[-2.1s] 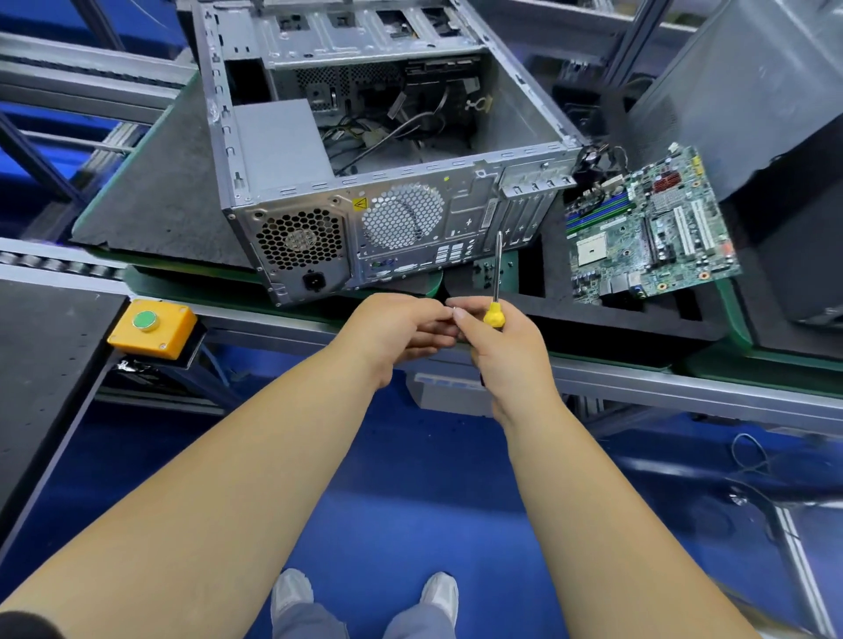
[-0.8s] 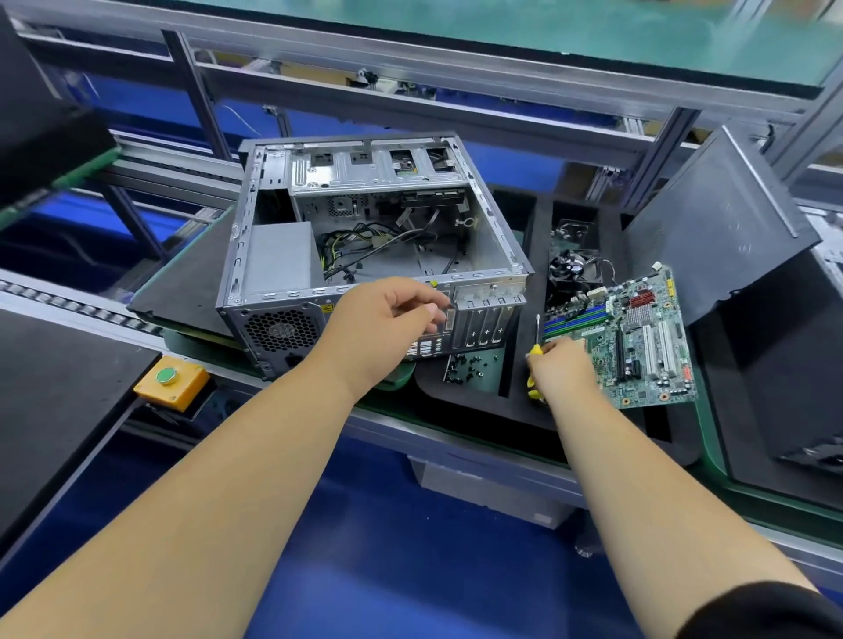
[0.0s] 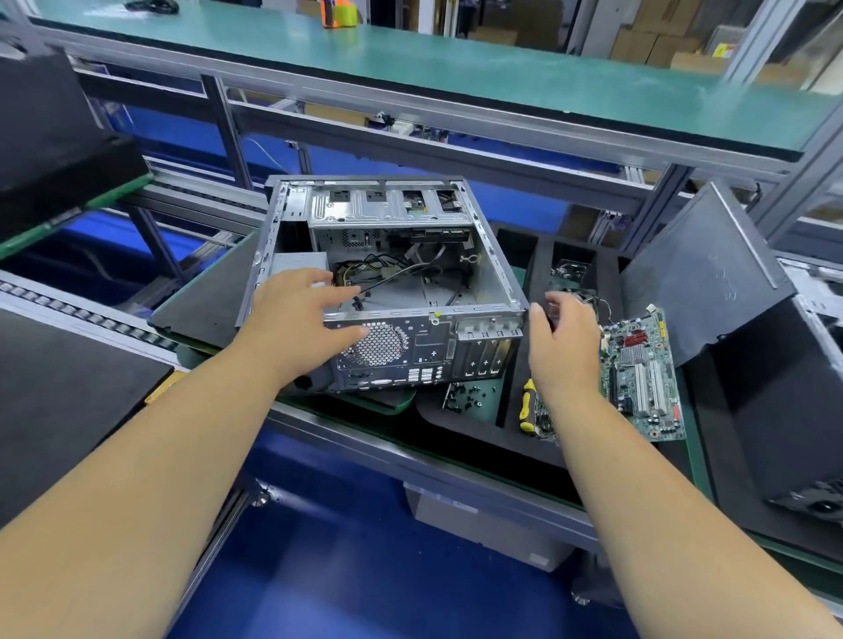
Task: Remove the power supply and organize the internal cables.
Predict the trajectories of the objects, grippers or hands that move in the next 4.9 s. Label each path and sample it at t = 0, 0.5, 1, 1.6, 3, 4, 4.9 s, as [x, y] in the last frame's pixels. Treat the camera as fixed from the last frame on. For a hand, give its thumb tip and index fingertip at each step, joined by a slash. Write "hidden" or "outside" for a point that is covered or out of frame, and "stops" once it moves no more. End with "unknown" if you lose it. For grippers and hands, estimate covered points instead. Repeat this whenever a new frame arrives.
open metal computer case: [389, 279] [379, 275] [362, 252] [365, 226] [364, 213] stops
gray power supply with cables: [296, 290] [296, 290] [296, 290] [296, 290] [310, 228] [309, 219] [318, 221]
left hand: [365, 325]/[357, 286] [310, 343]/[311, 259] [280, 292]/[294, 223] [287, 254]/[305, 193] [268, 247]/[292, 187] [284, 194]/[277, 161] [303, 215]/[289, 168]
right hand: [537, 305]/[544, 297] [381, 318]/[403, 305] [338, 284]/[370, 284] [337, 251]/[369, 268] [296, 217]/[306, 224] [299, 190]/[334, 208] [312, 206]/[331, 209]

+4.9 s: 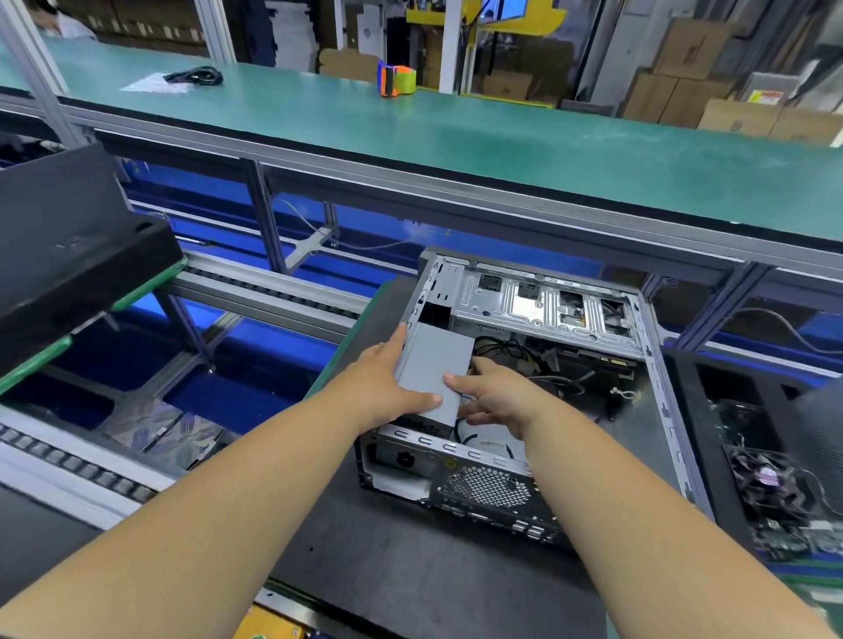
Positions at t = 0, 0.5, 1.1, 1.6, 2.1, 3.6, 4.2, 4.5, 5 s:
gray power supply with cables: [432, 375] [428, 374] [425, 383] [426, 391] [429, 395] [492, 367] [504, 334] [500, 310] [589, 318]
left hand: [438, 399]/[404, 319] [437, 398]/[388, 320] [431, 380]/[388, 322] [422, 383]/[401, 342] [417, 353]/[400, 345] [398, 312]/[384, 292] [462, 287]/[474, 322] [457, 275]/[468, 275] [571, 340]/[559, 210]
right hand: [443, 378]/[454, 365] [446, 341]/[467, 323] [396, 328]/[410, 335] [394, 326]/[410, 335] [397, 323]/[418, 336] [530, 311]/[528, 342] [564, 300]/[529, 305] [564, 332]/[547, 293] [662, 336]/[639, 300]

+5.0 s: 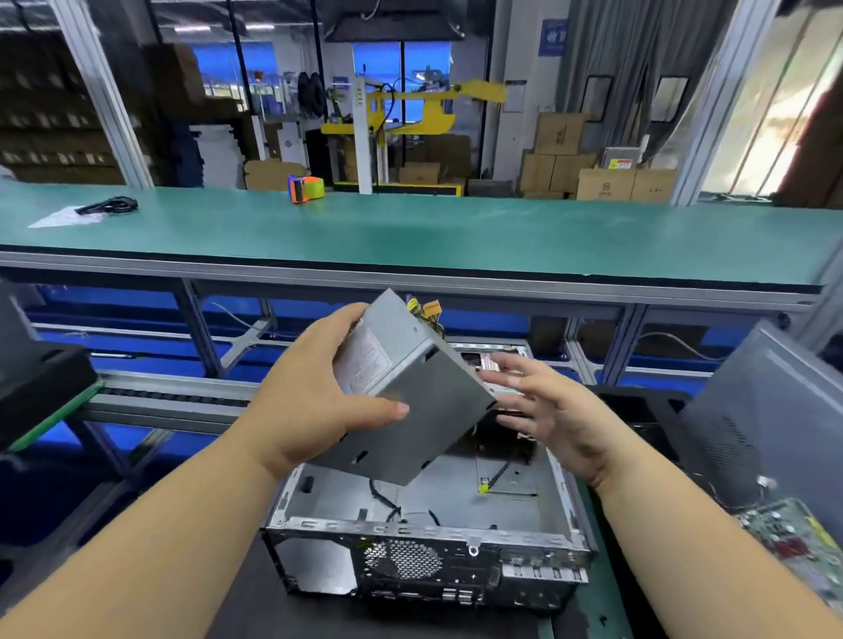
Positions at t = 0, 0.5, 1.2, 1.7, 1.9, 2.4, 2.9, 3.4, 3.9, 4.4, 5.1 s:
gray power supply with cables: [398, 393] [458, 385] [313, 404] stops
black data cable with orange connector: hidden hidden [447, 393] [446, 401] [436, 396] [436, 396] [436, 396] [436, 396] [436, 396] [436, 396] [414, 392]
left hand: [405, 409]/[383, 307] [460, 403]/[441, 298] [318, 418]/[336, 317] [329, 412]/[352, 328] [328, 409]/[351, 327] [337, 406]/[352, 328] [336, 406]/[353, 331] [336, 406]/[352, 328] [338, 404]/[351, 328] [338, 400]/[348, 325] [335, 402]/[345, 325]
right hand: [498, 388]/[487, 358] [567, 376]/[548, 361] [474, 391]/[460, 381] [480, 422]/[474, 411] [438, 439]/[431, 434] [429, 431]/[437, 416] [400, 433]/[418, 437] [433, 450]/[417, 437] [442, 440]/[422, 442] [423, 507]/[417, 465] [404, 362]/[400, 362]

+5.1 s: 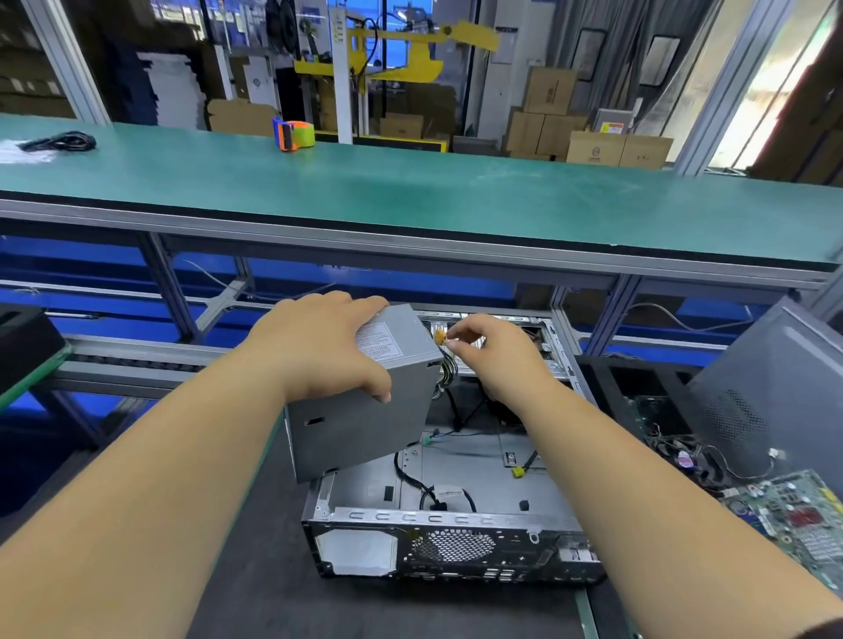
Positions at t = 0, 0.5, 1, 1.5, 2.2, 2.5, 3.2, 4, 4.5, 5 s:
open metal computer case: [458, 448] [458, 448] [458, 448] [458, 448] [458, 448] [458, 448] [458, 448] [461, 436] [442, 445] [453, 444]
gray power supply with cables: [362, 393] [364, 395] [363, 385] [491, 378] [553, 400] [568, 406] [703, 418] [647, 379] [592, 404] [585, 413]
black data cable with orange connector: [481, 375] [518, 375] [496, 487] stops
left hand: [394, 386]/[394, 297] [394, 387]/[391, 296] [386, 381]/[376, 281] [513, 395]/[492, 257] [557, 399]/[546, 302] [556, 411]/[562, 304] [702, 400]/[708, 321] [603, 383]/[588, 340] [587, 397]/[560, 362] [584, 395]/[557, 357]
right hand: [449, 338]/[446, 338] [489, 337]/[482, 347] [500, 381]/[490, 392] [571, 332]/[559, 285] [678, 360]/[627, 337] [684, 375]/[644, 280] [790, 418]/[735, 297] [641, 346]/[676, 314] [575, 378]/[615, 351] [567, 380]/[609, 364]

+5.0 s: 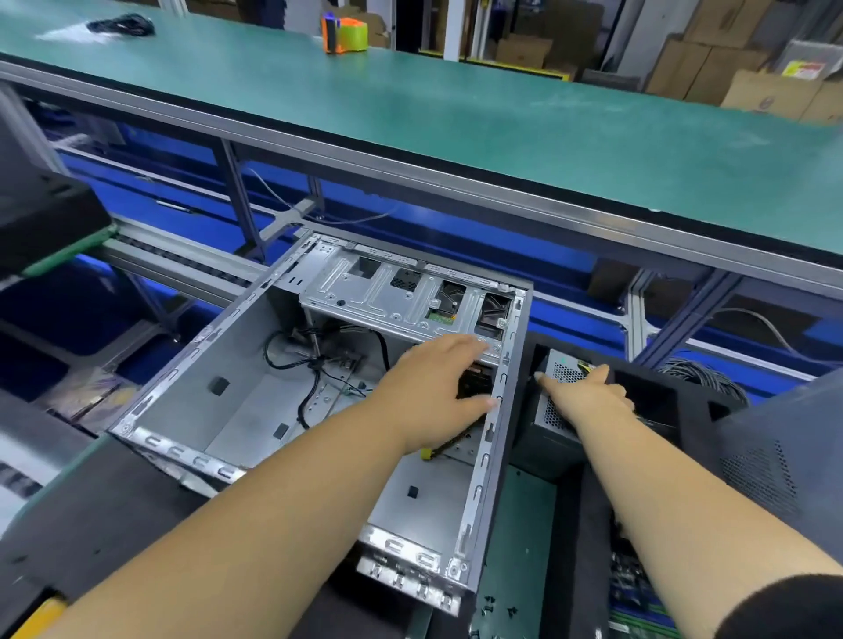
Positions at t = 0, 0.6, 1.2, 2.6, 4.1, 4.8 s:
loose black cable with black connectors: [379, 340] [299, 338] [233, 322] [271, 312] [282, 339] [347, 299]
left hand: [494, 391]/[487, 336] [300, 333]/[311, 317] [191, 325]/[205, 316] [254, 321]/[238, 330] [298, 335]/[306, 343] [326, 371]/[326, 365]
right hand: [537, 371]/[607, 367] [461, 328]/[452, 338] [313, 358]/[333, 356] [357, 351]/[342, 340] [293, 387]/[287, 397] [334, 302]/[311, 281]

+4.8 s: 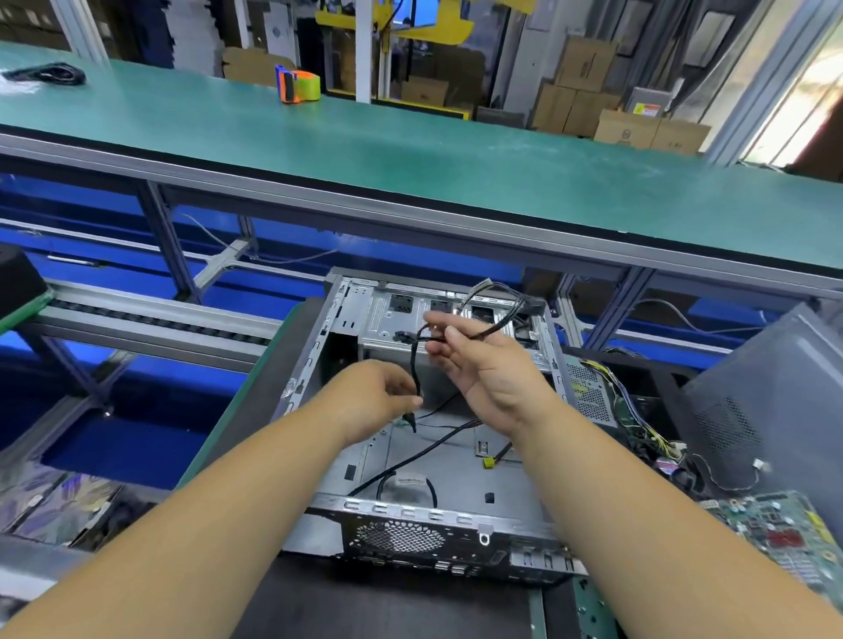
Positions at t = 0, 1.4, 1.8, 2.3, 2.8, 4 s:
open metal computer case: [428, 428] [428, 428] [428, 428] [428, 428] [428, 428] [389, 442]
loose black cable with black connectors: [461, 332] [703, 441] [724, 454] [749, 471] stops
left hand: [423, 400]/[418, 395] [686, 433]/[693, 439] [716, 451]/[722, 458] [683, 464]/[701, 461] [548, 462]/[553, 450] [271, 438]/[299, 393]
right hand: [442, 336]/[426, 321] [707, 417]/[689, 431] [728, 433]/[712, 441] [697, 519]/[689, 525] [648, 537]/[658, 543] [485, 480]/[522, 456]

